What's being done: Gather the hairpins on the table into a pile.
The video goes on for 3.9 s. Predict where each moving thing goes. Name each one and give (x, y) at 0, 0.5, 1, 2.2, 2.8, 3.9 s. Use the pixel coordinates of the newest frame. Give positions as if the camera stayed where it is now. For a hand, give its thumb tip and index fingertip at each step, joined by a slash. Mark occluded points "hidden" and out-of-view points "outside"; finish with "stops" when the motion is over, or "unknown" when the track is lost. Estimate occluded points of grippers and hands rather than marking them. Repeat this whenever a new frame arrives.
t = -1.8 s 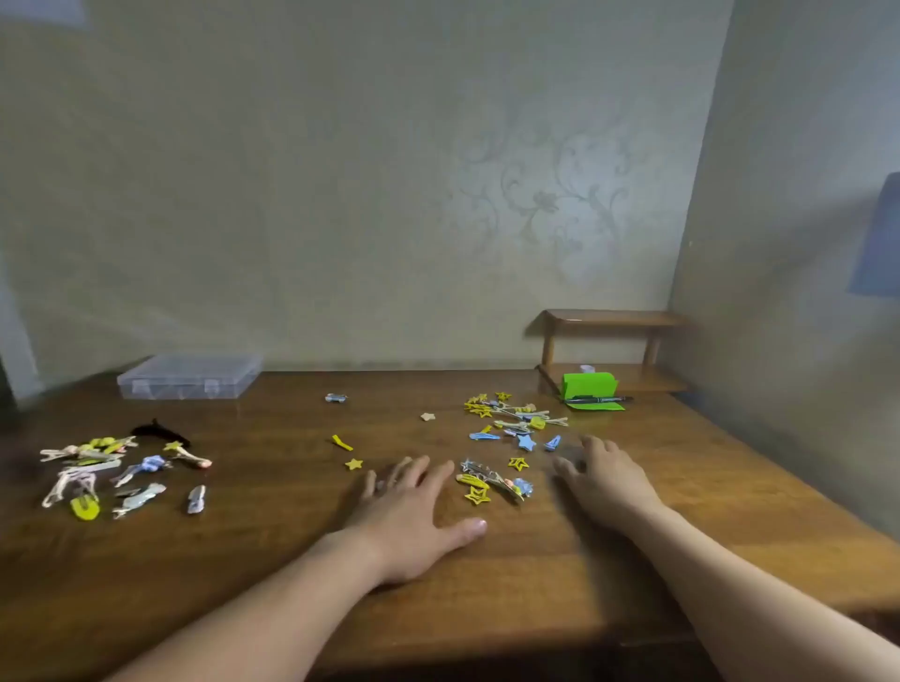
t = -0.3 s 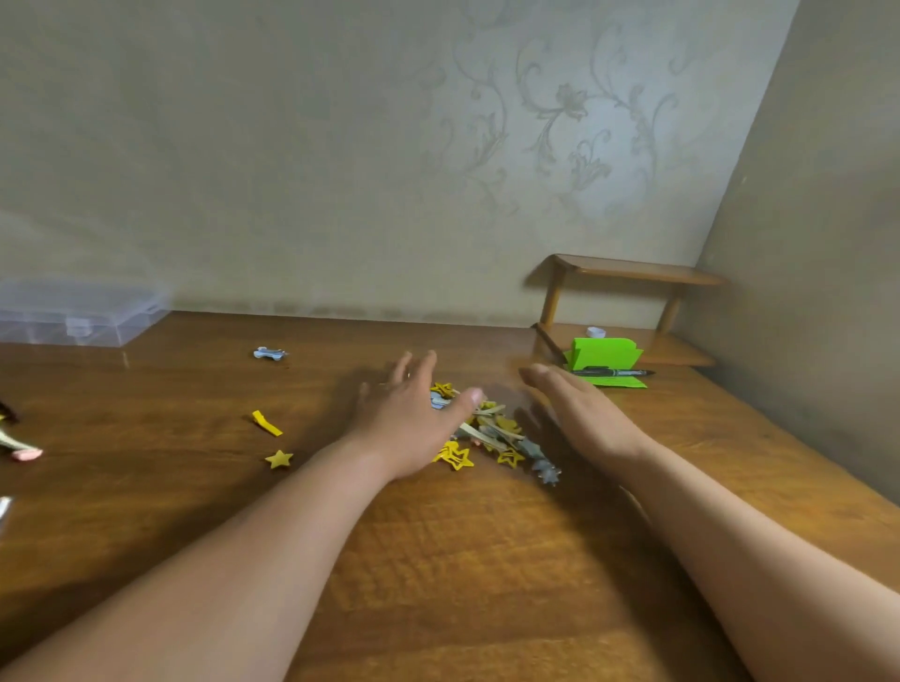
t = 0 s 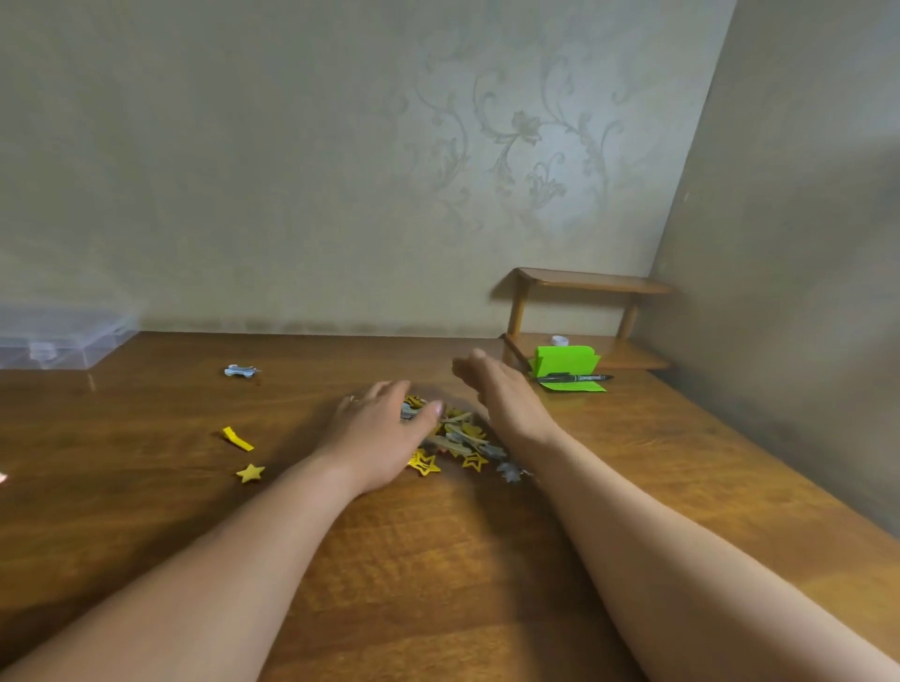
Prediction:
pile of yellow and blue hairpins: (456, 439) (421, 438) (403, 444) (295, 491) (209, 473) (209, 473)
bunch of white and multicolored hairpins: outside outside outside outside outside (108, 485)
left hand: (439, 401)/(410, 382) (422, 391)/(397, 376) (377, 387)/(378, 379) (282, 403)/(302, 418) outside (49, 418)/(93, 443)
right hand: (476, 356)/(454, 367) (431, 414)/(467, 386) (412, 397)/(399, 401) (314, 414)/(308, 434) outside (42, 474)/(88, 445)

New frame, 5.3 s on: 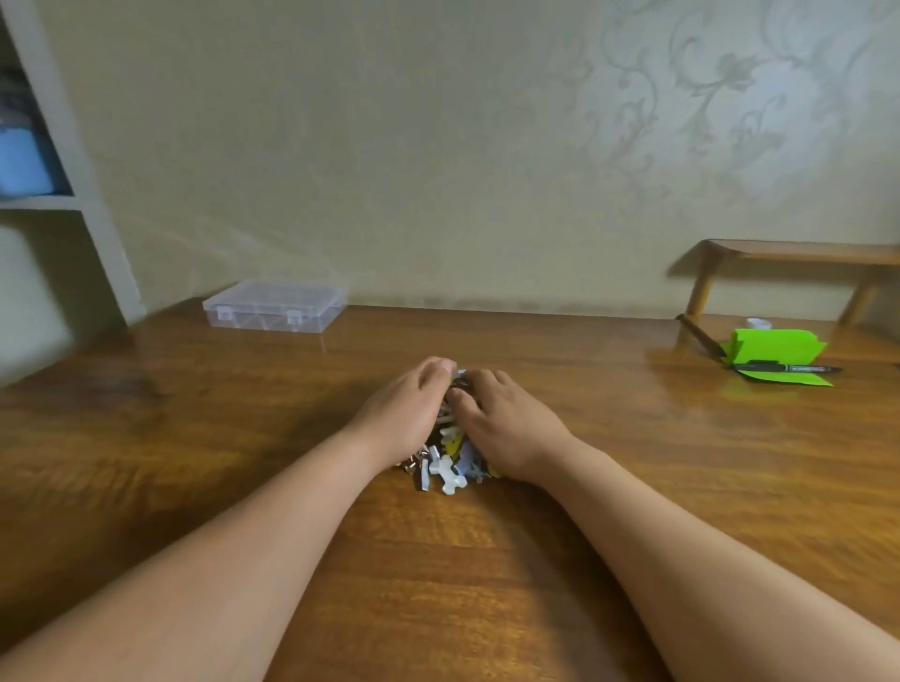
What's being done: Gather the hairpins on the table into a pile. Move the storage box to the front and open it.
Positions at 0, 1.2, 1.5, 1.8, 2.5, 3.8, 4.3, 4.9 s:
clear plastic storage box: (274, 307) (274, 307) (274, 307) (274, 307) (274, 307) (601, 364) (583, 367) (562, 367)
pile of yellow and blue hairpins: (453, 443) (436, 450) (444, 460) (451, 462) (443, 443) stops
left hand: (445, 357)/(460, 367) (454, 355)/(462, 363) (469, 366)/(460, 367) (478, 396)/(451, 372) (236, 298)/(205, 294) (588, 398)/(565, 337) (587, 310)/(555, 307) (510, 321)/(485, 331)
right hand: (455, 390)/(461, 383) (439, 409)/(456, 373) (452, 392)/(452, 381) (453, 404)/(444, 393) (310, 338)/(321, 297) (610, 400)/(661, 368) (614, 405)/(658, 358) (614, 371)/(648, 355)

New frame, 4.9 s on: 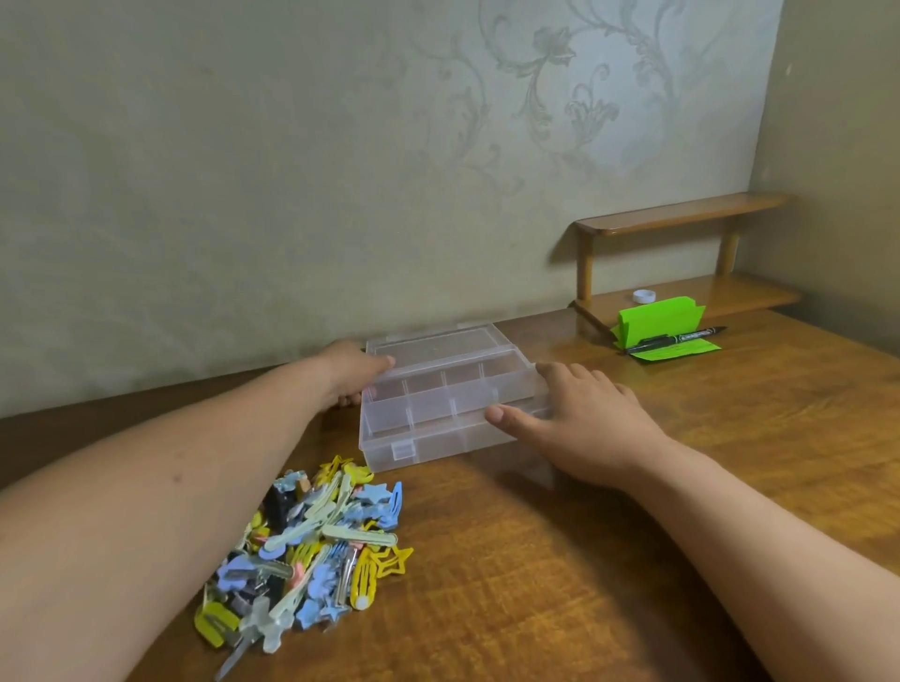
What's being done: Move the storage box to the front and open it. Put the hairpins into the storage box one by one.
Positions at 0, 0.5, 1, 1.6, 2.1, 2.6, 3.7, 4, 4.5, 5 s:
clear plastic storage box: (450, 401) (395, 420) stops
pale hairpin with blue ornament: (292, 536) (292, 536) (283, 541) (271, 549) (259, 535) (374, 359) (349, 416) stops
pale hairpin with pink ornament: (359, 536) (359, 536) (359, 536) (359, 536) (359, 536) (359, 536) (359, 536) (349, 538) (353, 496) (391, 380)
left hand: (390, 357)/(367, 374) (261, 382)/(268, 393) (221, 421)/(239, 444) (226, 417)/(244, 446) (224, 417)/(243, 448) (229, 419)/(250, 458) (230, 424)/(253, 460) stops
right hand: (491, 404)/(535, 365) (464, 364)/(493, 333) (307, 492)/(282, 497) (278, 539)/(270, 535) (263, 526)/(249, 523) (370, 355)/(380, 364) (363, 381)/(359, 388) (350, 532)/(345, 520) (354, 512)/(361, 500) (401, 383)/(408, 391)

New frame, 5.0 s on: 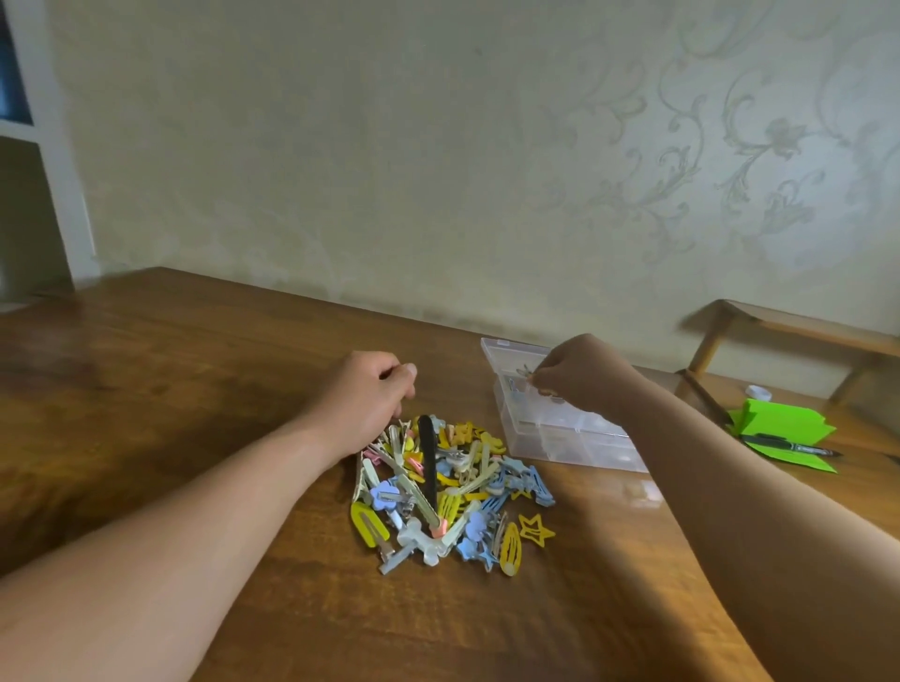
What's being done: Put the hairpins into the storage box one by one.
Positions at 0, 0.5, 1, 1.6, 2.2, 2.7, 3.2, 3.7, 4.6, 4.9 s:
pale hairpin with pink ornament: (529, 375) (521, 392) (523, 402) stops
pale hairpin with yellow ornament: (475, 482) (475, 482) (475, 482) (471, 485) (488, 469) (556, 347) (531, 387) (522, 400) stops
right hand: (538, 381)/(540, 391) (525, 393)/(537, 399) (535, 380)/(528, 385) (490, 476)/(464, 455) (511, 456)/(477, 451) (568, 359)/(559, 371) (544, 395)/(555, 403) (551, 373)/(541, 376) (490, 471)/(481, 443) (489, 440)/(472, 430)

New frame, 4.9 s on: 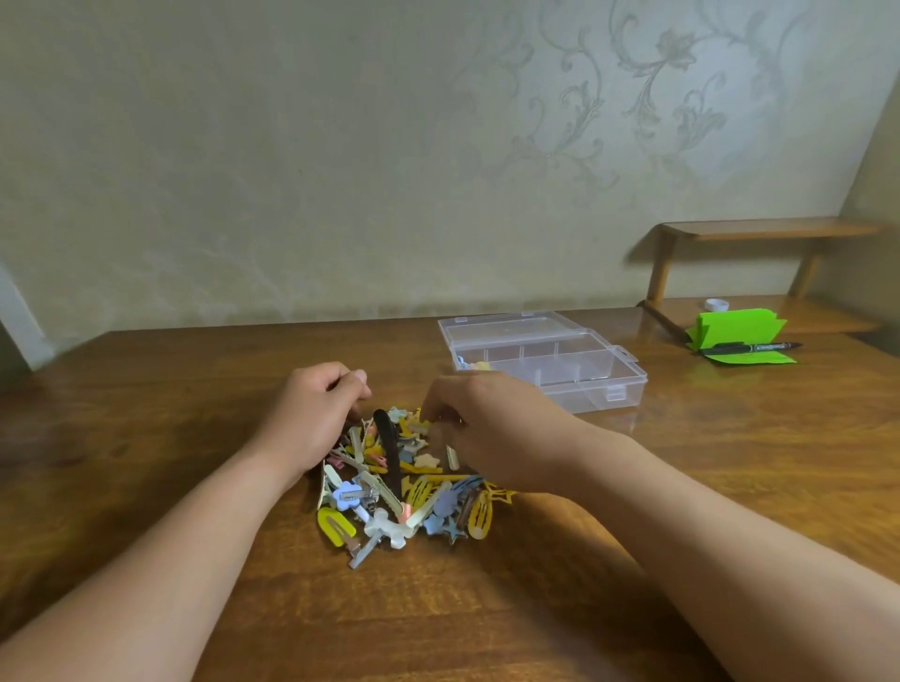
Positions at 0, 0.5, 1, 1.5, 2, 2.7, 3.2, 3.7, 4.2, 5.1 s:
cream hairpin with pale yellow ornament: (450, 447) (430, 366) (499, 362) (492, 370) stops
pale green long hairpin: (450, 444) (450, 444) (450, 444) (450, 444) (450, 444) (424, 441) (473, 373) (512, 318) (513, 363) (500, 372)
right hand: (440, 417)/(425, 412) (447, 379)/(435, 372) (509, 358)/(511, 359) (506, 322)/(506, 328) (467, 434)/(495, 446) (452, 415)/(465, 437) (438, 415)/(441, 423) (525, 322)/(534, 339) (509, 357)/(534, 370) (388, 466)/(402, 474)

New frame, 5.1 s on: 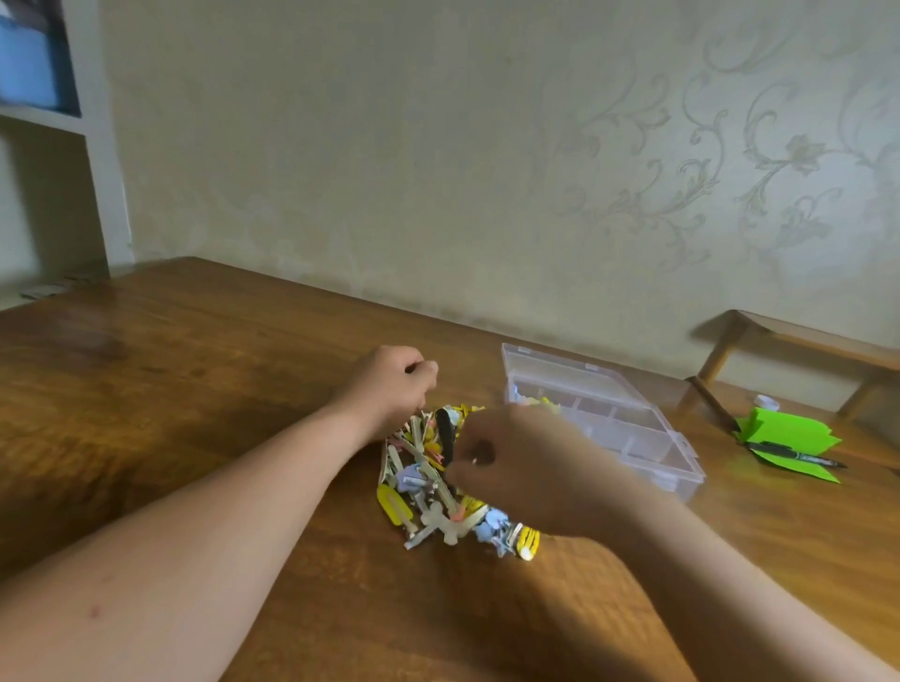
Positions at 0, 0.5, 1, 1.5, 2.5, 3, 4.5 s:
long cream hairpin with pink tip: (446, 494) (483, 428) (517, 367) (566, 411) stops
white hairpin with blue ornament: (470, 455) (470, 455) (470, 455) (470, 455) (470, 455) (468, 440) (592, 422)
right hand: (457, 465)/(466, 476) (446, 475)/(457, 483) (518, 386)/(516, 403) (571, 404)/(586, 424) (545, 363)/(550, 375) (482, 410)/(468, 409) (591, 414)/(603, 421)

